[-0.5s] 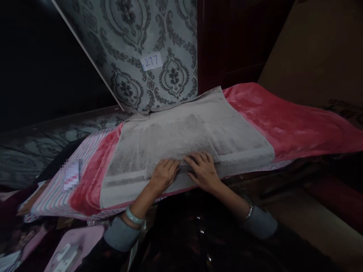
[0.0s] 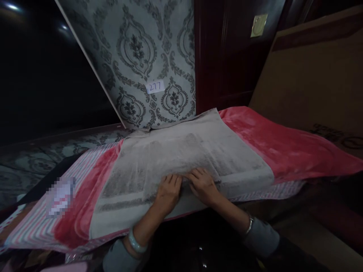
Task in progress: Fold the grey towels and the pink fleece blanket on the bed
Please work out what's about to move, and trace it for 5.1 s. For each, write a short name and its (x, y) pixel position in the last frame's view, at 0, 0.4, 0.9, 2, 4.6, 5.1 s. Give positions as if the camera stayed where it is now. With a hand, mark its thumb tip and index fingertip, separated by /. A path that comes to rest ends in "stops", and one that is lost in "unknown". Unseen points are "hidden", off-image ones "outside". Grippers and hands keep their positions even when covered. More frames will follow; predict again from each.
small folded grey towel: (179, 160) (179, 160) (172, 134) (182, 154) (181, 168) (183, 148)
left hand: (178, 182)/(182, 179) (173, 177)/(179, 174) (159, 124)/(162, 124) (139, 146)/(144, 144) (163, 146)/(162, 150) unknown
right hand: (190, 181)/(183, 178) (195, 180)/(187, 169) (212, 163)/(202, 166) (229, 138)/(220, 136) (207, 164)/(205, 164) (207, 161)/(208, 157)

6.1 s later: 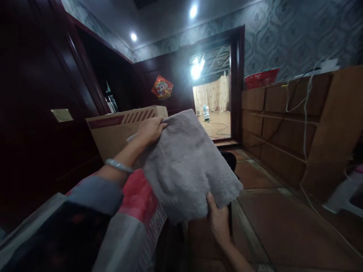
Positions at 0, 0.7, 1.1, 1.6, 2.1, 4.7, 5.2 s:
small folded grey towel: (187, 166) (202, 171) (200, 171) (201, 171) (199, 171) hidden hidden
large grey towel with woven band: (62, 238) (62, 238) (62, 238) (62, 238) (62, 238) outside outside
left hand: (164, 125)/(163, 123) (199, 162)/(198, 152) (199, 163)/(200, 152) (195, 167)/(194, 152) (185, 169)/(184, 155) unknown
right hand: (208, 191)/(208, 185) (223, 181)/(218, 178) (221, 169)/(219, 170) (225, 167)/(225, 166) (208, 163)/(205, 150) (121, 225)/(129, 231) unknown

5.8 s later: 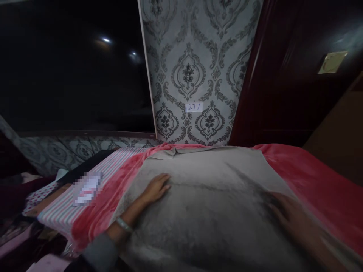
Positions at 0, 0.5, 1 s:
large grey towel with woven band: (210, 202) (200, 188) (200, 188)
left hand: (167, 186)/(170, 177) (169, 157)/(169, 151) (169, 149)/(166, 146)
right hand: (272, 204)/(267, 197) (245, 196)/(242, 185) (227, 158)/(227, 154)

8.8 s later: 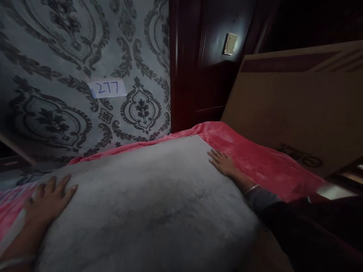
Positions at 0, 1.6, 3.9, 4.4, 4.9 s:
large grey towel with woven band: (145, 212) (182, 250) (146, 264) (152, 211) (160, 239)
left hand: (74, 183)/(67, 175) outside outside unknown

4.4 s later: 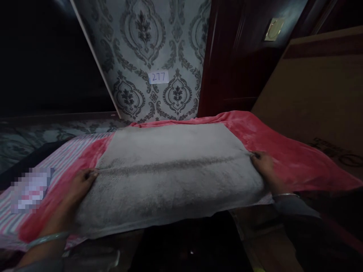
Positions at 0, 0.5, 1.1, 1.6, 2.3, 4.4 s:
large grey towel with woven band: (173, 168) (178, 166) (173, 165) (176, 165) (173, 165) (174, 147)
right hand: (252, 155)/(249, 152) (203, 162)/(200, 161) (207, 157)/(205, 159) (216, 155)/(213, 157) (228, 158)/(224, 158) (253, 102)/(246, 97)

